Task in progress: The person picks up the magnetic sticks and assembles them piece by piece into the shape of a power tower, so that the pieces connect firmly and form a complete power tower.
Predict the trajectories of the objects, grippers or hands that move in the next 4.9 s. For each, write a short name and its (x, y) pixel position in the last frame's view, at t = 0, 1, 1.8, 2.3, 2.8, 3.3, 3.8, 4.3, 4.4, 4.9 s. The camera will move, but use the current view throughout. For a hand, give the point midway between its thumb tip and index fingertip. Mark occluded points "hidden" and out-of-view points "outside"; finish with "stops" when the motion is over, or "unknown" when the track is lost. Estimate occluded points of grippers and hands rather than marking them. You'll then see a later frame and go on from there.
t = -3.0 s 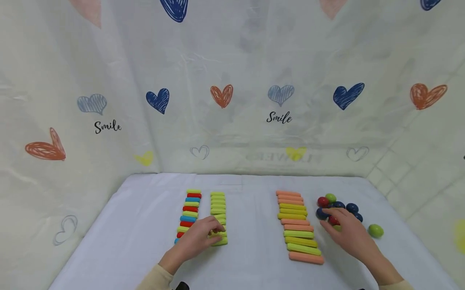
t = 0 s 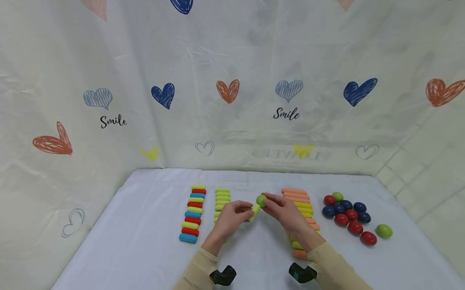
short lime-green magnetic stick: (254, 212) (257, 217) (258, 217) (264, 219) (260, 224) (257, 230) (256, 233) (247, 255) (243, 259) (223, 254)
green magnetic ball: (261, 201) (248, 203) (246, 205) (248, 211) (246, 223) (246, 238) (245, 254) (244, 270) (242, 275) (223, 273)
red magnetic ball: (341, 220) (339, 218) (331, 210) (277, 221) (273, 223) (270, 224) (265, 223) (249, 235) (245, 238) (224, 233)
left hand: (260, 210) (257, 204) (256, 205) (259, 210) (264, 225) (263, 233) (263, 235) (259, 236) (256, 240) (235, 237)
right hand: (269, 198) (348, 212) (336, 212) (284, 219) (277, 222) (275, 224) (272, 224) (258, 230) (256, 230) (241, 232)

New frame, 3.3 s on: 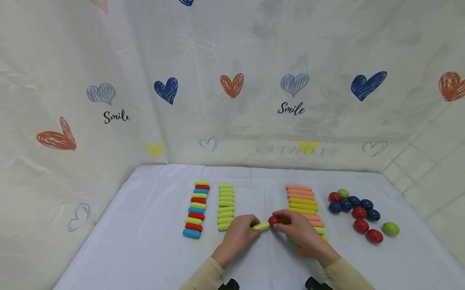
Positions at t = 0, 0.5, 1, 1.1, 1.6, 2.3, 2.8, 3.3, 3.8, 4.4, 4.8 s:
short lime-green magnetic stick: (260, 227) (260, 229) (250, 251) (247, 255) (227, 251) (231, 249) (239, 247) (244, 246) (244, 247) (247, 250) (249, 253)
green magnetic ball: (249, 235) (248, 250) (248, 267) (245, 271) (227, 269) (233, 269) (243, 266) (249, 264) (248, 264) (253, 265) (257, 268)
red magnetic ball: (274, 221) (269, 220) (252, 232) (249, 235) (228, 229) (229, 230) (236, 228) (240, 228) (240, 228) (241, 230) (242, 233)
short lime-green magnetic stick: (223, 227) (223, 227) (223, 227) (223, 227) hidden hidden (249, 226) (253, 224) (254, 224) (252, 227) (250, 228)
left hand: (267, 230) (267, 232) (263, 232) (260, 237) (238, 234) (240, 234) (247, 232) (251, 231) (252, 230) (253, 233) (251, 235)
right hand: (279, 221) (276, 221) (262, 227) (260, 226) (245, 229) (242, 229) (261, 228) (262, 225) (264, 224) (276, 213) (353, 210)

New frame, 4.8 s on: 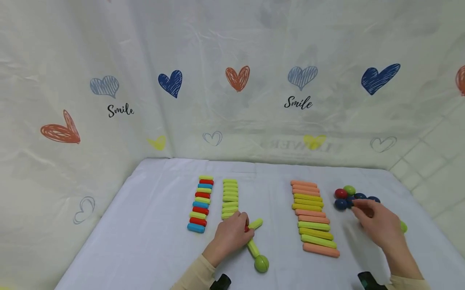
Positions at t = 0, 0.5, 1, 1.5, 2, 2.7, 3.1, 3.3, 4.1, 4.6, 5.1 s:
short lime-green magnetic stick: (253, 249) (254, 249) (253, 248) (254, 248) (254, 248) (254, 256) (249, 268) (244, 269) (242, 271) (247, 265) (265, 252)
green magnetic ball: (262, 263) (261, 264) (260, 264) (259, 266) (259, 268) (264, 274) (262, 283) (259, 282) (258, 282) (263, 274) (280, 255)
red magnetic ball: (246, 229) (248, 229) (248, 227) (251, 230) (250, 230) (245, 243) (235, 255) (229, 257) (226, 260) (231, 256) (247, 249)
short lime-green magnetic stick: (255, 225) (257, 224) (259, 225) (262, 227) (265, 225) (258, 230) (243, 241) (238, 242) (233, 244) (236, 240) (248, 233)
red magnetic ball: (381, 234) (381, 234) (358, 223) (334, 212) (279, 221) (269, 220) (252, 224) (245, 225) (240, 226) (241, 222) (247, 216)
short lime-green magnetic stick: hidden hidden hidden hidden hidden hidden hidden hidden (234, 216) (245, 215) (261, 216)
left hand: (256, 231) (258, 230) (261, 229) (261, 232) (261, 229) (263, 231) (259, 226) (254, 228) (247, 230) (249, 225) (255, 218)

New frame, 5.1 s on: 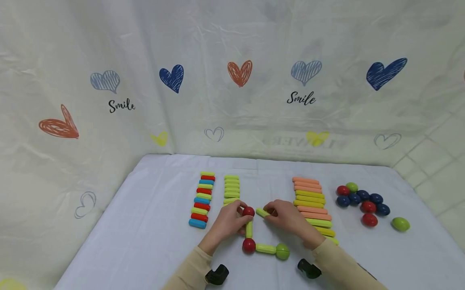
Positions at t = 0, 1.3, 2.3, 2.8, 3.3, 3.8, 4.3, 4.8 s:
short lime-green magnetic stick: (266, 249) (271, 251) (268, 233) (268, 234) (266, 226) (266, 220) stops
green magnetic ball: (282, 252) (286, 249) (273, 218) (273, 219) (276, 216) (280, 218) hidden hidden
red magnetic ball: (248, 246) (254, 253) (261, 249) (261, 249) (254, 235) (251, 220) stops
short lime-green magnetic stick: (249, 230) (250, 238) (252, 236) (253, 235) (251, 219) (257, 208) hidden hidden
red magnetic ball: (248, 213) (247, 219) hidden hidden (249, 206) (260, 197) hidden hidden
short lime-green magnetic stick: (263, 213) (261, 223) (260, 219) (261, 220) (262, 211) (270, 207) hidden hidden
left hand: (256, 215) (257, 222) (262, 220) (263, 221) (255, 223) (261, 222) stops
right hand: (271, 216) (290, 248) (277, 219) (278, 222) (281, 218) (270, 201) (238, 200) (236, 202)

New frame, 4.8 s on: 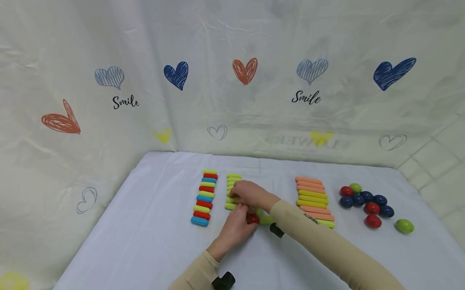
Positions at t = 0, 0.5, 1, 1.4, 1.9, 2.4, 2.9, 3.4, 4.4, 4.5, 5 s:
short lime-green magnetic stick: (267, 219) (268, 220) (267, 220) (264, 226) (261, 225) (261, 225) (262, 225) (262, 225) (274, 218) (273, 218) (276, 215)
green magnetic ball: hidden hidden (282, 222) (279, 229) (276, 228) (276, 230) (276, 229) (277, 227) (281, 209) (281, 209) (277, 202)
red magnetic ball: (253, 219) (253, 220) (252, 219) (248, 222) (246, 222) (246, 223) (246, 223) (246, 221) (265, 230) (264, 230) (275, 230)
short lime-green magnetic stick: hidden hidden (259, 207) (256, 211) (254, 211) (254, 211) (254, 211) (254, 211) (258, 216) (259, 216) (263, 220)
red magnetic ball: hidden hidden (264, 197) (263, 202) (262, 201) (262, 201) (261, 200) (261, 200) (253, 204) (252, 204) (251, 211)
short lime-green magnetic stick: (230, 200) (234, 198) (263, 185) (265, 193) (263, 195) (264, 191) (264, 193) (263, 193) (254, 196) (254, 196) (252, 203)
short lime-green magnetic stick: (230, 206) (230, 206) (230, 206) (230, 206) (230, 206) (230, 206) (231, 201) (271, 207) (283, 200) (282, 200) (278, 194)
left hand: (262, 219) (262, 221) (261, 219) (256, 222) (253, 221) (253, 222) (253, 222) (253, 221) (263, 226) (261, 221) (258, 211)
right hand: (238, 201) (242, 199) (265, 189) (269, 196) (258, 185) (239, 199) (236, 201) (274, 207) (288, 200) (288, 199) (283, 195)

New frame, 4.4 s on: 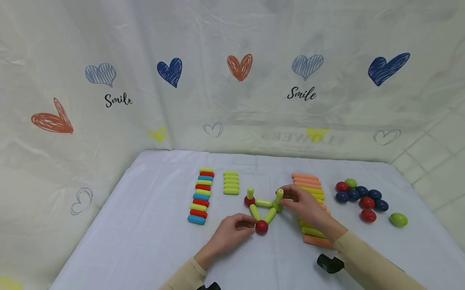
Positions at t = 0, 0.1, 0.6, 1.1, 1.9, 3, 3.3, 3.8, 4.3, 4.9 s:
short lime-green magnetic stick: (270, 215) (270, 215) (273, 212) (269, 212) (255, 225) (255, 223) (256, 215) (258, 212) stops
green magnetic ball: (278, 206) (277, 206) (273, 199) (267, 198) (258, 211) (257, 209) (255, 202) (254, 199) stops
red magnetic ball: (262, 227) (261, 227) (272, 227) (271, 227) (252, 240) (253, 239) (260, 230) (262, 226) stops
short lime-green magnetic stick: (255, 213) (255, 213) (260, 217) (257, 219) (241, 229) (241, 228) (245, 223) (247, 221) stops
red magnetic ball: (249, 201) (249, 201) (247, 209) (244, 211) (229, 218) (230, 218) (231, 216) (233, 216) stops
short lime-green magnetic stick: (264, 203) (263, 203) (261, 204) (256, 205) (244, 215) (243, 213) (244, 209) stops
short lime-green magnetic stick: (250, 193) (250, 193) (249, 201) (245, 204) (229, 210) (230, 210) (232, 209) stops
short lime-green magnetic stick: (279, 197) (279, 197) (274, 191) (268, 190) (258, 201) (257, 200) (254, 193) stops
short lime-green magnetic stick: (231, 172) (231, 172) (231, 172) (231, 172) (231, 172) (244, 176) (254, 170) (266, 201) (265, 216) (266, 216)
left hand: (259, 223) (258, 218) (255, 208) (251, 212) (237, 218) (237, 218) (239, 217) (241, 217) (241, 217) (244, 214)
right hand: (285, 197) (284, 196) (279, 191) (273, 182) (249, 173) (253, 175) (261, 173) (272, 203) (271, 219) (272, 220)

